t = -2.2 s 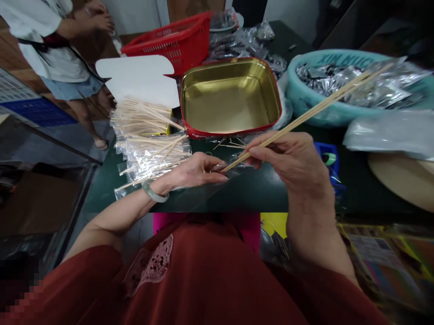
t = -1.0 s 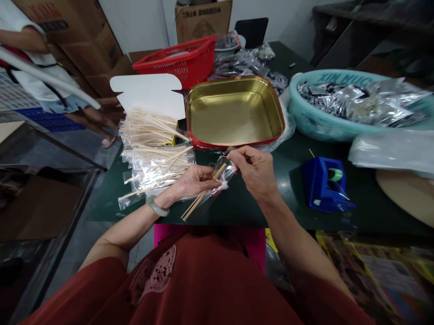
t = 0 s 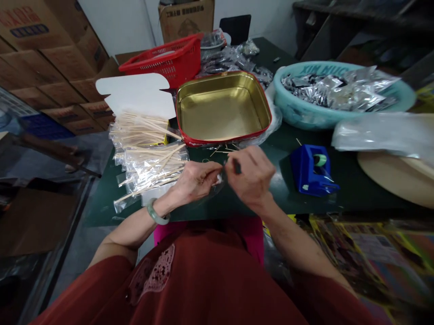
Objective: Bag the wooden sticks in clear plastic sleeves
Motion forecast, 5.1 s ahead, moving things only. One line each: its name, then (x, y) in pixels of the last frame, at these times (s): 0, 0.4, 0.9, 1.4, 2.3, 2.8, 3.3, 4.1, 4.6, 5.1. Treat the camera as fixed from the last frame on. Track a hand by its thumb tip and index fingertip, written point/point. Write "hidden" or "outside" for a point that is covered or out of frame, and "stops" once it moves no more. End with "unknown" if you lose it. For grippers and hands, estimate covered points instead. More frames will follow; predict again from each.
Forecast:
bundle of wooden sticks: (198, 193) (199, 193) (197, 183) (194, 172) (190, 171) (198, 176) (204, 179) (199, 193) (197, 192) (196, 197)
clear plastic sleeve: (217, 181) (213, 185) (223, 185) (195, 171) (190, 168) (198, 174) (205, 179) (201, 193) (198, 193) (197, 197)
left hand: (218, 170)/(220, 179) (224, 161)/(228, 166) (225, 171)/(234, 173) (192, 138)/(194, 143) (179, 132)/(180, 137) (195, 136)/(194, 141) (206, 150)/(203, 149) (197, 156)/(198, 157) (198, 158)/(198, 160) (198, 159)/(197, 161)
right hand: (236, 154)/(229, 160) (256, 175)/(249, 173) (234, 166)/(226, 170) (268, 225)/(275, 236) (237, 220)/(230, 228) (245, 191)/(233, 185) (211, 158)/(214, 158) (212, 159)/(211, 160) (216, 161)/(209, 165) (203, 162)/(213, 164)

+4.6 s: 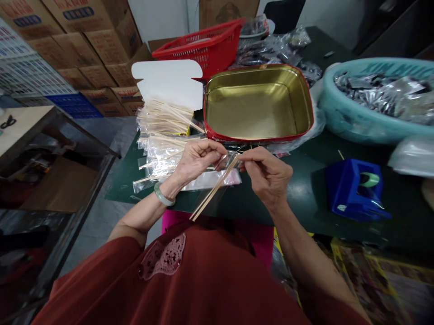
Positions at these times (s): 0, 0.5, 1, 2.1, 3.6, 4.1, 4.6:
bundle of wooden sticks: (216, 188) (214, 193) (214, 184) (205, 182) (179, 141) (183, 141) hidden
clear plastic sleeve: (217, 189) (215, 193) (215, 185) (205, 183) (177, 142) (182, 142) hidden
left hand: (227, 152)/(225, 155) (228, 153)/(225, 155) (226, 151)/(224, 145) (216, 150)/(209, 170) (166, 131)/(161, 140) (158, 137)/(160, 135) (216, 182)/(219, 179)
right hand: (247, 159)/(237, 162) (232, 158)/(242, 162) (223, 161)/(229, 165) (215, 161)/(219, 161) (239, 176)/(235, 179) unknown

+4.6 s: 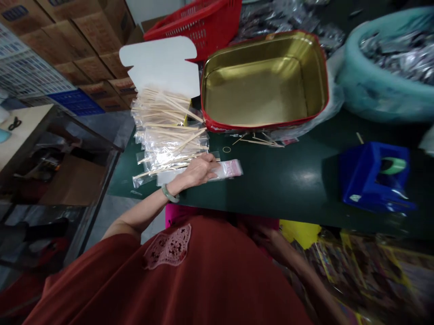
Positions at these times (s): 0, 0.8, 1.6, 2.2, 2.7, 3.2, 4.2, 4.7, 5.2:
bundle of wooden sticks: hidden (239, 128) (326, 14) (290, 146) (308, 146) (259, 147) stops
left hand: (216, 175)/(219, 173) (216, 172)/(214, 177) (232, 154)/(232, 150) (261, 168)/(256, 171) (219, 159)/(220, 162) (217, 172)/(223, 173) (217, 172)/(223, 175) (216, 168)/(214, 174) (213, 167)/(209, 174)
right hand: (253, 235)/(248, 238) (252, 128)/(250, 131) (290, 51)/(289, 70) (276, 146)/(273, 150) (279, 148)/(276, 154) (246, 151)/(245, 158) (243, 153)/(240, 158) (246, 150)/(243, 155) (246, 149)/(245, 155)

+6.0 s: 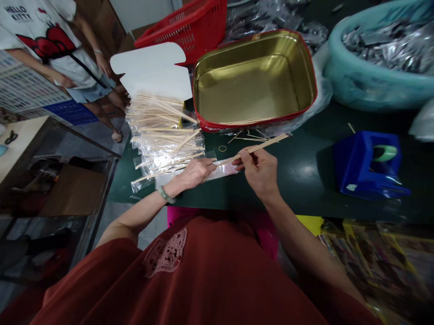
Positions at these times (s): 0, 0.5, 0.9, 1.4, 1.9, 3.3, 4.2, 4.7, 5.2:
bundle of wooden sticks: (251, 150) (253, 152) (231, 156) (222, 161) (345, 148) (208, 185) (209, 187) (206, 168) (204, 166)
clear plastic sleeve: (210, 169) (203, 168) (203, 167) (194, 172) (178, 171) (206, 184) (209, 187) (202, 164) (197, 163)
left hand: (213, 168)/(210, 174) (219, 161)/(219, 156) (218, 158)/(214, 155) (198, 181)/(198, 165) (197, 180)/(196, 156) (232, 155)/(232, 157) (235, 157)/(236, 169) (211, 122)/(214, 129) (209, 121)/(215, 123)
right hand: (239, 148)/(239, 155) (241, 149)/(239, 155) (223, 155)/(221, 159) (215, 160)/(214, 165) (309, 142)/(311, 147) (234, 145)/(233, 151) (246, 150)/(240, 157) (297, 243)/(284, 244) (254, 233)/(258, 242)

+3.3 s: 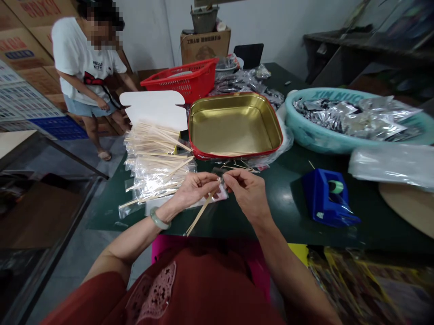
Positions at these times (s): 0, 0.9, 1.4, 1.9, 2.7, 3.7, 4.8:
bundle of wooden sticks: (201, 211) (203, 213) (200, 194) (198, 193) (206, 212) (202, 208) (201, 212)
clear plastic sleeve: (203, 210) (204, 213) (201, 192) (198, 191) (206, 212) (203, 209) (202, 214)
left hand: (224, 184)/(222, 185) (226, 186)/(226, 197) (207, 156)/(208, 161) (205, 155)/(209, 156) (217, 180)/(215, 180) (208, 181)/(214, 183) (214, 177)/(218, 171)
right hand: (224, 175)/(224, 180) (235, 181)/(229, 186) (285, 275)/(274, 278) (244, 265)/(248, 275) (221, 179)/(217, 178) (223, 185)/(210, 183) (211, 181)/(217, 184)

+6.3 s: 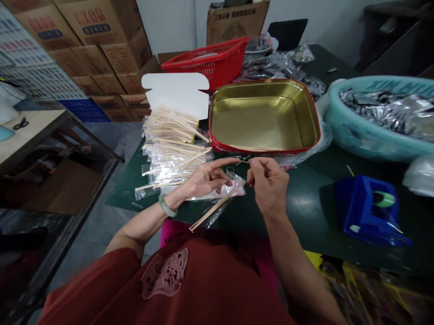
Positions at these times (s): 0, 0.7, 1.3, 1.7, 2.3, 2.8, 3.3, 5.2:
bundle of wooden sticks: (252, 149) (252, 149) (252, 149) (253, 147) (257, 146) (263, 135) (282, 123) (280, 178)
right hand: (251, 162)/(247, 169) (263, 190)/(260, 188) (253, 191)/(248, 190) (253, 191)/(247, 191) (253, 191)/(246, 191) (253, 190)/(246, 191) (267, 182)/(272, 173) (253, 179)/(251, 183)

